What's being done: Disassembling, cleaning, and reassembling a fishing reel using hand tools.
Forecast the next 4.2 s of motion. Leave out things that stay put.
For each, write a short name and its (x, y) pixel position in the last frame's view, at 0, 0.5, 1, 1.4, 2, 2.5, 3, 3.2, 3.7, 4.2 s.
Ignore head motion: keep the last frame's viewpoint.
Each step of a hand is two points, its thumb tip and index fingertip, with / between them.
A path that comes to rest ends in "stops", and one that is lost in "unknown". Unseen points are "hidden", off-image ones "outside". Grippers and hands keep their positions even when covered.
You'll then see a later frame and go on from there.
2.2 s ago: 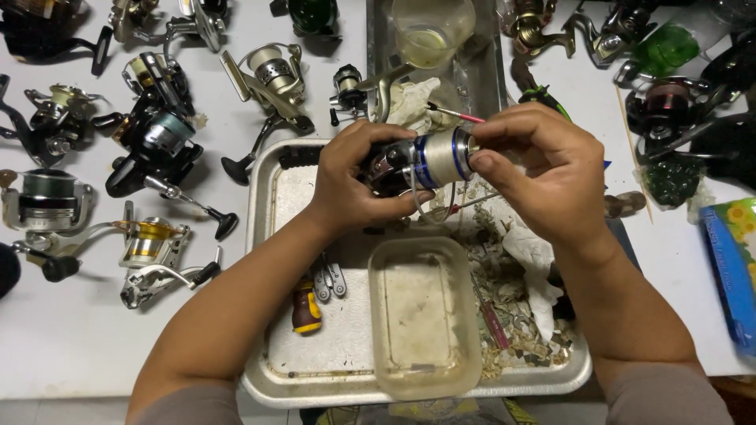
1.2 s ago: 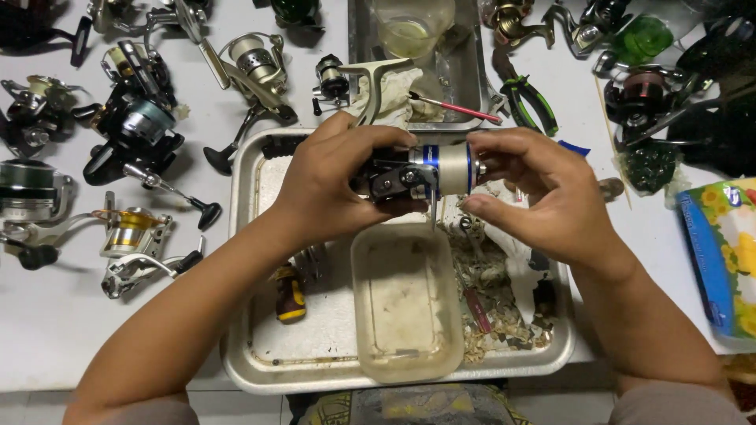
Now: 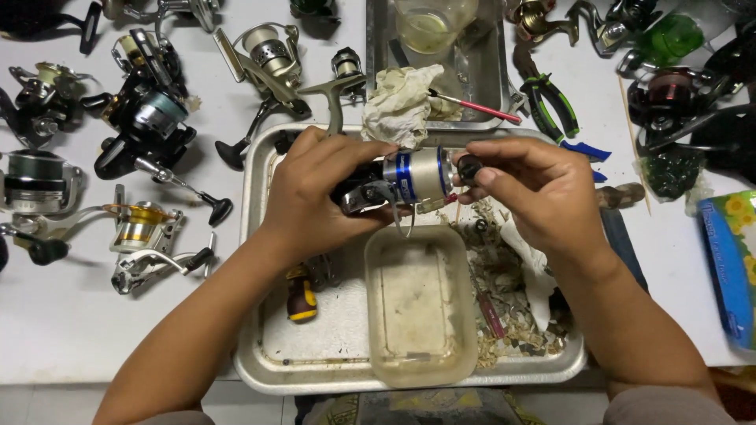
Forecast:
black spinning reel body with handle: (364, 189) (337, 195) (327, 193) (329, 196) (331, 183) (313, 176) (310, 173) (315, 176) (325, 179) (417, 197)
silver and blue reel spool: (423, 175) (394, 190) (385, 193) (387, 192) (448, 142) (406, 176) (397, 177) stops
small round drag knob: (469, 169) (462, 170) (453, 176) (449, 187) hidden hidden hidden hidden hidden hidden
left hand: (404, 213)/(390, 148) (376, 218)/(360, 164) (369, 219)/(347, 164) (366, 204)/(351, 165) (375, 213)/(341, 148) (359, 213)/(327, 139) (351, 212)/(320, 140) (344, 214)/(319, 147) (357, 225)/(312, 140) (367, 236)/(364, 182)
right hand: (479, 177)/(474, 150) (476, 163)/(455, 148) (470, 169)/(447, 160) (406, 236)/(403, 157) (458, 148)/(449, 134) (401, 198)/(414, 163) (395, 196)/(395, 147) (371, 188)/(356, 132) (353, 152)/(346, 141) (447, 162)/(445, 165)

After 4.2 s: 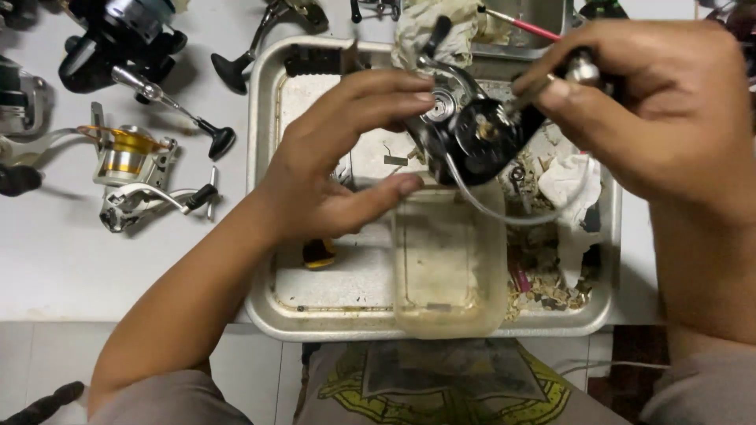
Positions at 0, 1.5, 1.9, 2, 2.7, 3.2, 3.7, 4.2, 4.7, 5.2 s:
black spinning reel body with handle: (478, 132) (444, 241) (440, 248) stops
small round drag knob: hidden hidden hidden hidden outside (475, 23) outside outside outside outside
long screwdriver with clear and red handle: hidden (494, 137) (494, 137) (494, 137) (494, 137) (494, 137) (494, 137) (494, 137) (491, 134) (738, 12)
left hand: (418, 179)/(427, 108) (415, 274)/(443, 253) (405, 222)/(415, 205) (403, 195)/(410, 176) outside (478, 52)/outside (451, 11)/outside (457, 7)/outside outside outside
right hand: (536, 86)/(522, 92) (471, 258)/(454, 249) (483, 343)/(474, 286) (510, 319)/(498, 266) (502, 6)/outside (492, 22)/outside outside (539, 106)/(529, 90) (492, 140)/(487, 129) outside

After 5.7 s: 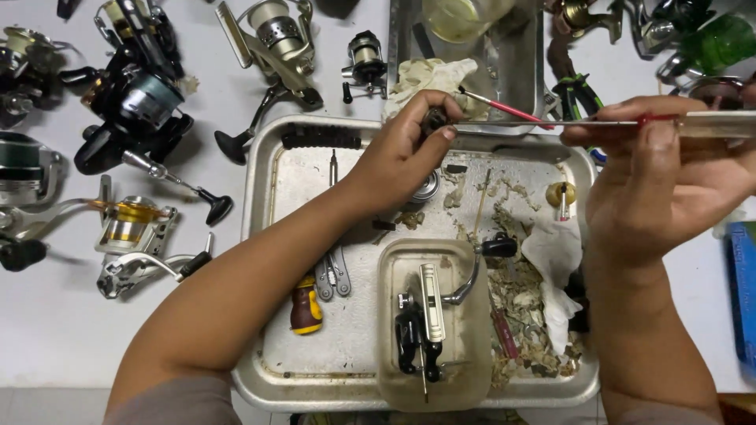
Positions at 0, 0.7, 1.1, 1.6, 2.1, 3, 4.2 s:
small round drag knob: (435, 119) (437, 124) (432, 119) (421, 108) (422, 109) hidden (418, 111)
long screwdriver with clear and red handle: (632, 122) (610, 141) (585, 153) (560, 173) (551, 188) (520, 197) (546, 170)
left hand: (453, 134)/(461, 124) (461, 143)/(463, 122) (452, 147)/(458, 118) (454, 130)/(444, 111) (442, 118)/(448, 106) (445, 160)/(456, 145) (426, 116)/(442, 106)
right hand: (662, 124)/(720, 91) (621, 145)/(701, 130) (599, 157)/(663, 166) (573, 199)/(580, 167) (577, 210)/(544, 179) (553, 229)/(531, 200) (548, 182)/(545, 151)

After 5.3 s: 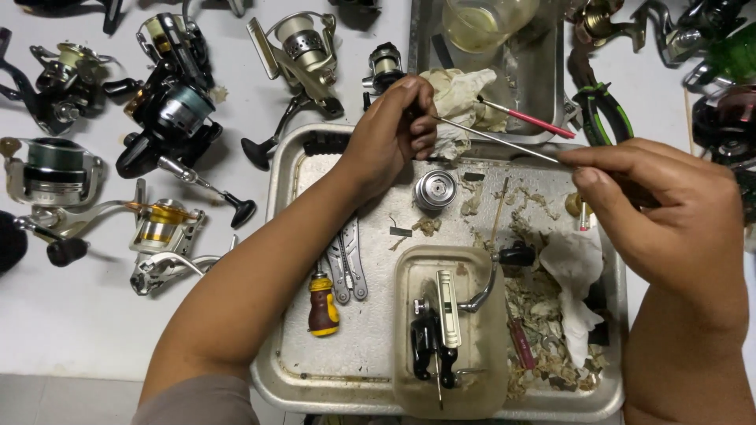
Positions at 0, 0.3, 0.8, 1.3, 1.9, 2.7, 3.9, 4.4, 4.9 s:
small round drag knob: (416, 111) (419, 118) (418, 119) (418, 124) hidden hidden (401, 107) (404, 111) (406, 114)
long screwdriver with clear and red handle: (555, 161) (536, 165) (530, 170) (523, 175) (492, 195) (492, 169) (523, 156) (520, 168) (517, 169)
left hand: (417, 83)/(425, 110) (425, 90)/(433, 121) (416, 84)/(430, 123) (420, 96)/(425, 124) (413, 104)/(424, 133) (393, 90)/(412, 116) (397, 81)/(411, 108) (401, 85)/(416, 115) (404, 90)/(416, 117)
right hand: (577, 168)/(565, 158) (555, 173)/(544, 160) (549, 176)/(537, 166) (541, 188)/(529, 173) (509, 220)/(488, 187) (522, 195)/(503, 165) (521, 162)/(525, 122) (535, 163)/(536, 124) (528, 175)/(531, 137)

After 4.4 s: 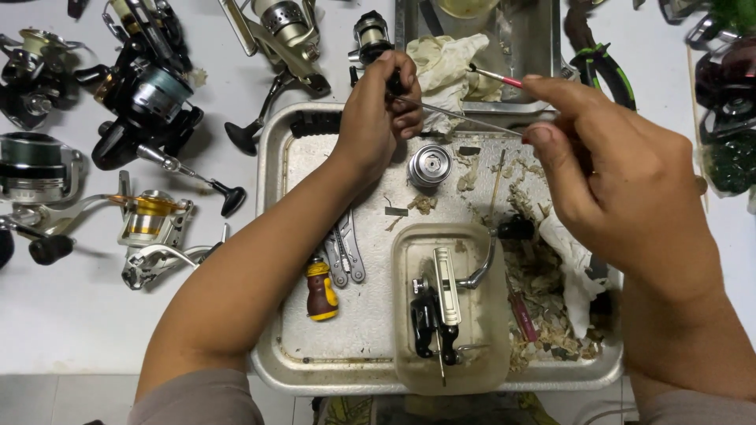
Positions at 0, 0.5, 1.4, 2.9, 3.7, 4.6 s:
small round drag knob: (395, 83) (397, 86) (403, 87) (405, 94) hidden (443, 222)
long screwdriver with clear and red handle: (520, 135) (516, 136) (549, 122) (549, 121) (641, 164) (583, 244)
left hand: (390, 55)/(407, 86) (394, 60)/(407, 89) (399, 64)/(424, 86) (403, 64)/(440, 85) (488, 126)/(502, 62) (445, 239)/(448, 206)
right hand: (536, 128)/(535, 86) (528, 142)/(530, 100) (554, 124)/(555, 101) (577, 125)/(571, 73) (674, 163)/(649, 150) (602, 251)/(578, 232)

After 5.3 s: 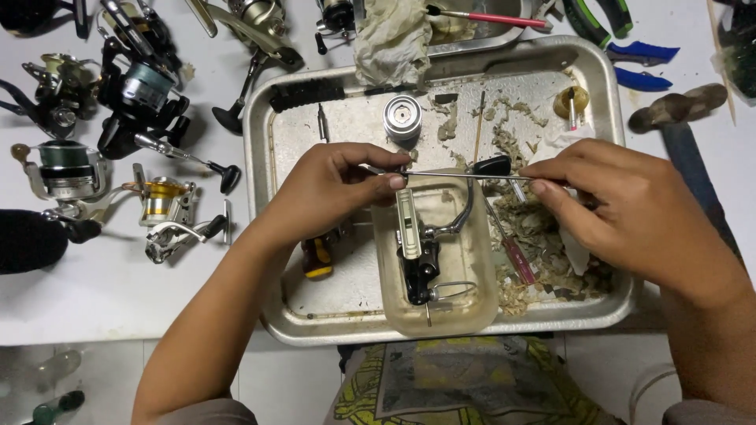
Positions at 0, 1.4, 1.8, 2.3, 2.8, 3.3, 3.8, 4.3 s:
small round drag knob: (400, 172) (417, 193) (416, 193) (422, 192) (420, 194) (420, 194) (420, 194) hidden
long screwdriver with clear and red handle: (520, 178) (515, 191) (512, 187) (516, 185) (543, 199) (526, 223) (544, 234) (544, 234)
crumpled stained off-white rag: (392, 41) (392, 41) (392, 41) (392, 41) (392, 41) (402, 28) (329, 45) (430, 1)
left hand: (401, 183)/(409, 164) (419, 209)/(423, 182) (413, 212)/(424, 186) (415, 211)/(432, 180) (360, 145)/(363, 113) (385, 64)/(380, 31) (318, 55)/(297, 75) (429, 13)/(417, 8)
right hand: (540, 191)/(528, 174) (538, 197)/(533, 188) (540, 193)/(530, 186) (545, 193)/(533, 181) (565, 218)/(554, 200) (538, 236)/(531, 221) (575, 157)/(577, 137) (454, 9)/(438, 11)

